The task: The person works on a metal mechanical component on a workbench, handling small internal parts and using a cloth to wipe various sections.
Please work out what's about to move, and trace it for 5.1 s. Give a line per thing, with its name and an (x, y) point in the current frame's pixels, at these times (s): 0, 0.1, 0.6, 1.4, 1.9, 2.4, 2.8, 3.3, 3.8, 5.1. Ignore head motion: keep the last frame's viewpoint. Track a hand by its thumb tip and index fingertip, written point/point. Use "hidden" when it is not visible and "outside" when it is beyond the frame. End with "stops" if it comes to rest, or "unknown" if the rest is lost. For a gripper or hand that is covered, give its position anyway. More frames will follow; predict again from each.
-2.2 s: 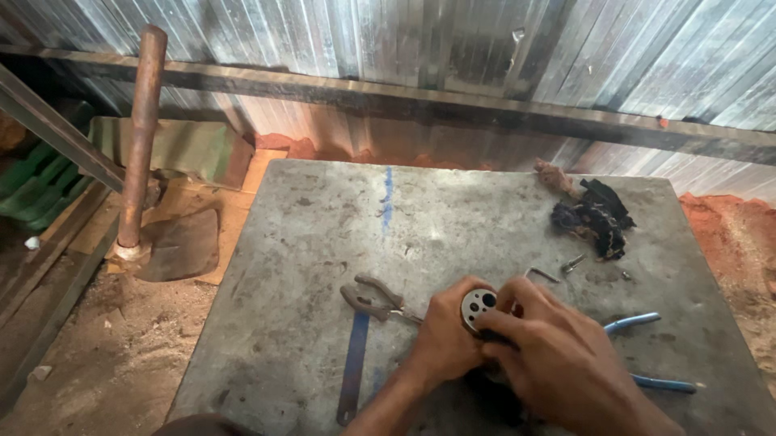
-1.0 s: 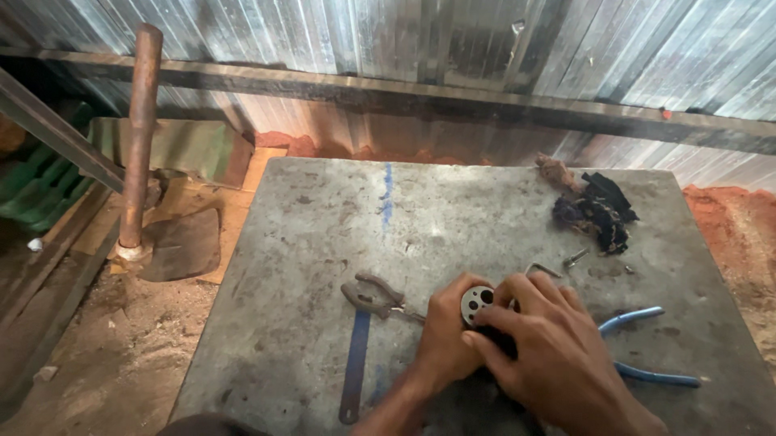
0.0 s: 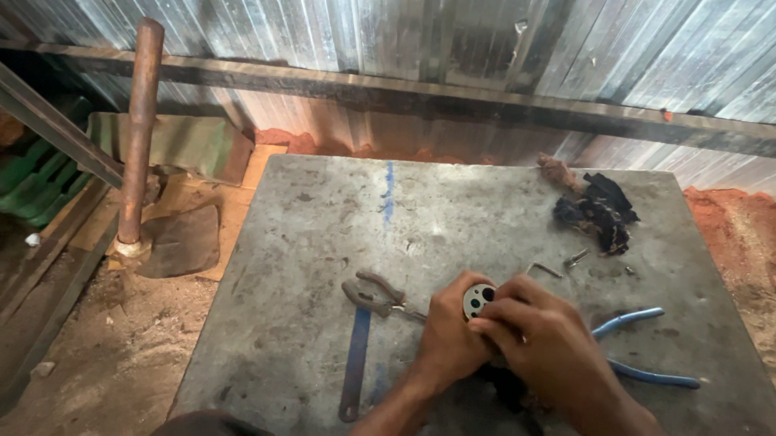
cylindrical metal component with holed face and green body: (481, 305) (484, 303) (478, 303) (482, 313) (481, 312) (480, 313) (487, 314) (476, 306) (480, 310) (490, 325)
dark cloth rag: (504, 384) (502, 378) (501, 382) (518, 379) (514, 386) (516, 388) (514, 385) (495, 360) (545, 328) (518, 367)
left hand: (506, 318)/(492, 289) (507, 332)/(494, 290) (501, 309)/(488, 287) (504, 327)/(490, 295) (504, 321)/(489, 291) (508, 325)/(489, 296) (506, 321)/(494, 294) (505, 318)/(490, 288) (513, 317)/(492, 294) (517, 332)/(499, 300)
right hand: (474, 327)/(479, 308) (472, 343)/(486, 322) (482, 315)/(483, 303) (483, 320)/(496, 286) (482, 321)/(505, 281) (485, 334)/(484, 323) (492, 319)/(477, 295) (472, 344)/(478, 301) (553, 277)/(547, 278) (500, 313)/(490, 296)

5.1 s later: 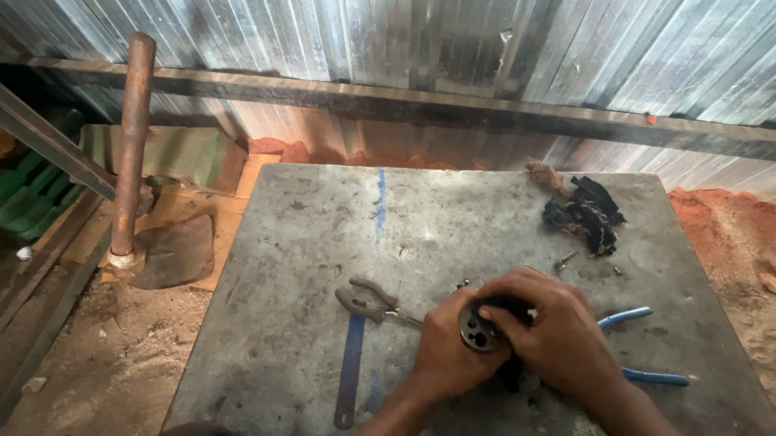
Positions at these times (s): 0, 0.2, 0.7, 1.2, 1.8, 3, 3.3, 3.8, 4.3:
cylindrical metal component with holed face and green body: (481, 327) (478, 326) (487, 329) (488, 328) (481, 327) (485, 335) (480, 330) (489, 337) (493, 345)
dark cloth rag: (509, 368) (511, 374) (514, 381) (514, 379) (518, 374) (533, 378) (525, 375) (538, 379) (545, 383)
left hand: (508, 333)/(490, 302) (510, 334)/(490, 305) (517, 335)/(495, 309) (518, 332)/(497, 306) (510, 337)/(489, 306) (515, 344)/(497, 310) (511, 340)/(487, 311) (513, 347)/(498, 313) (515, 351)/(502, 321)
right hand: (491, 315)/(481, 298) (489, 333)/(489, 326) (491, 324)/(490, 314) (491, 311)/(502, 302) (490, 319)/(486, 308) (490, 323)/(488, 302) (490, 317)/(496, 312) (490, 318)/(496, 304) (497, 339)/(490, 335)

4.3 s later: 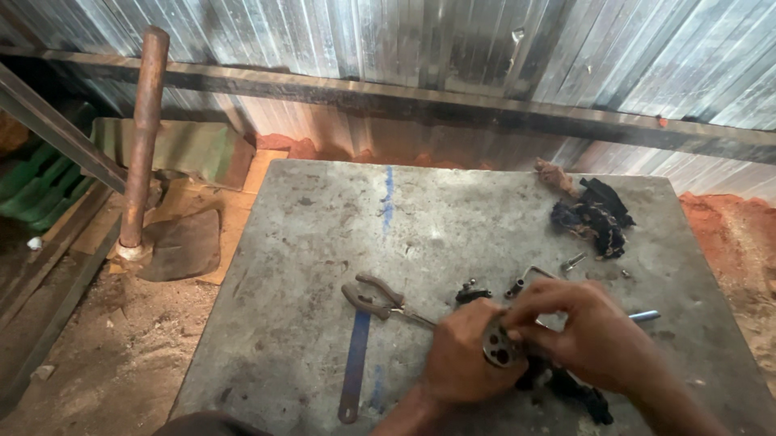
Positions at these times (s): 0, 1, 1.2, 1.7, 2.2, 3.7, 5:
cylindrical metal component with holed face and green body: (501, 342) (486, 325) (478, 318) (500, 342) (493, 325) (475, 327) (508, 340)
dark cloth rag: (554, 380) (521, 364) (514, 360) (531, 371) (548, 376) (501, 301) (551, 414)
left hand: (523, 348)/(510, 317) (511, 326)/(495, 299) (512, 323)/(487, 295) (524, 347)/(508, 319) (520, 341)/(501, 301) (513, 340)/(491, 307) (530, 357)/(520, 317)
right hand: (505, 335)/(498, 331) (485, 310)/(491, 299) (495, 324)/(482, 305) (545, 357)/(510, 341) (524, 331)/(499, 313) (478, 338)/(485, 315) (545, 368)/(519, 350)

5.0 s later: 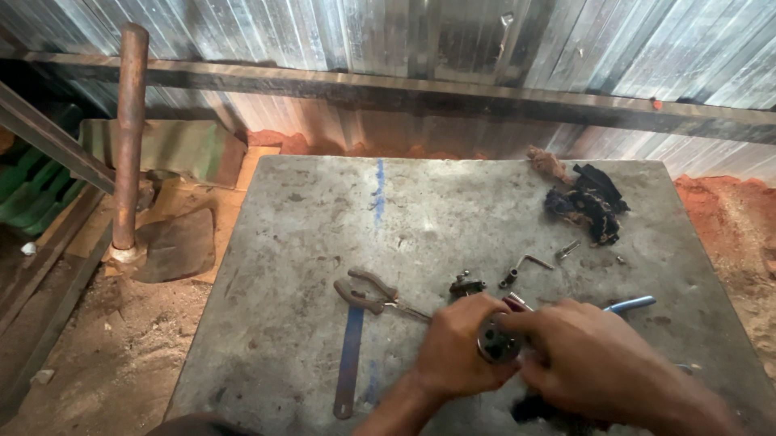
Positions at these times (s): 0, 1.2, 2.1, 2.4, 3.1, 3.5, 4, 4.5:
cylindrical metal component with holed face and green body: (497, 338) (472, 318) (478, 323) (477, 324) (493, 353) (504, 365) (513, 383) (498, 354)
dark cloth rag: (542, 411) (553, 358) (523, 394) stops
left hand: (520, 354)/(510, 314) (500, 327)/(483, 299) (509, 336)/(495, 302) (515, 339)/(498, 305) (511, 371)/(507, 336) (526, 373)/(516, 344) (529, 393)/(522, 368) (516, 363)/(507, 334)
right hand: (536, 364)/(510, 346) (526, 315)/(537, 318) (494, 349)/(492, 329) (497, 350)/(499, 335) (555, 269)/(550, 260) (551, 265)/(547, 258) (498, 297)/(476, 266) (488, 292)/(490, 280)

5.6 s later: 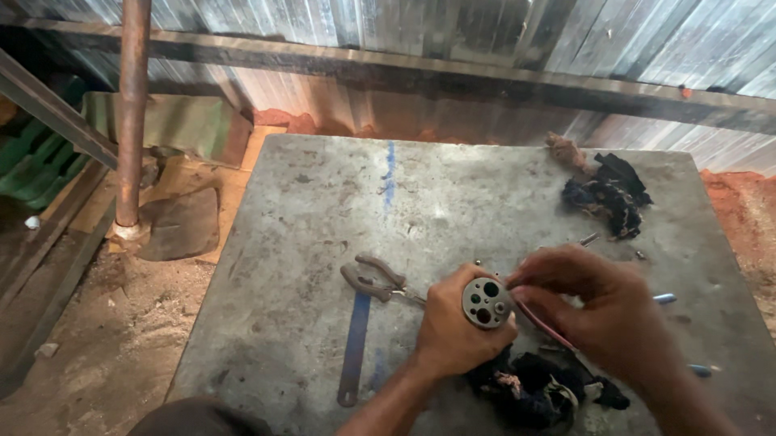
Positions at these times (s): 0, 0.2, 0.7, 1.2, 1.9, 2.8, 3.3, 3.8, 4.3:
right hand: (528, 294)/(522, 273) (508, 306)/(503, 288) (505, 307)/(492, 295) (499, 306)/(494, 294) (489, 304)/(489, 291) (480, 310)/(485, 297) (485, 320)/(479, 285) (490, 316)/(476, 296) (480, 315)/(482, 302)

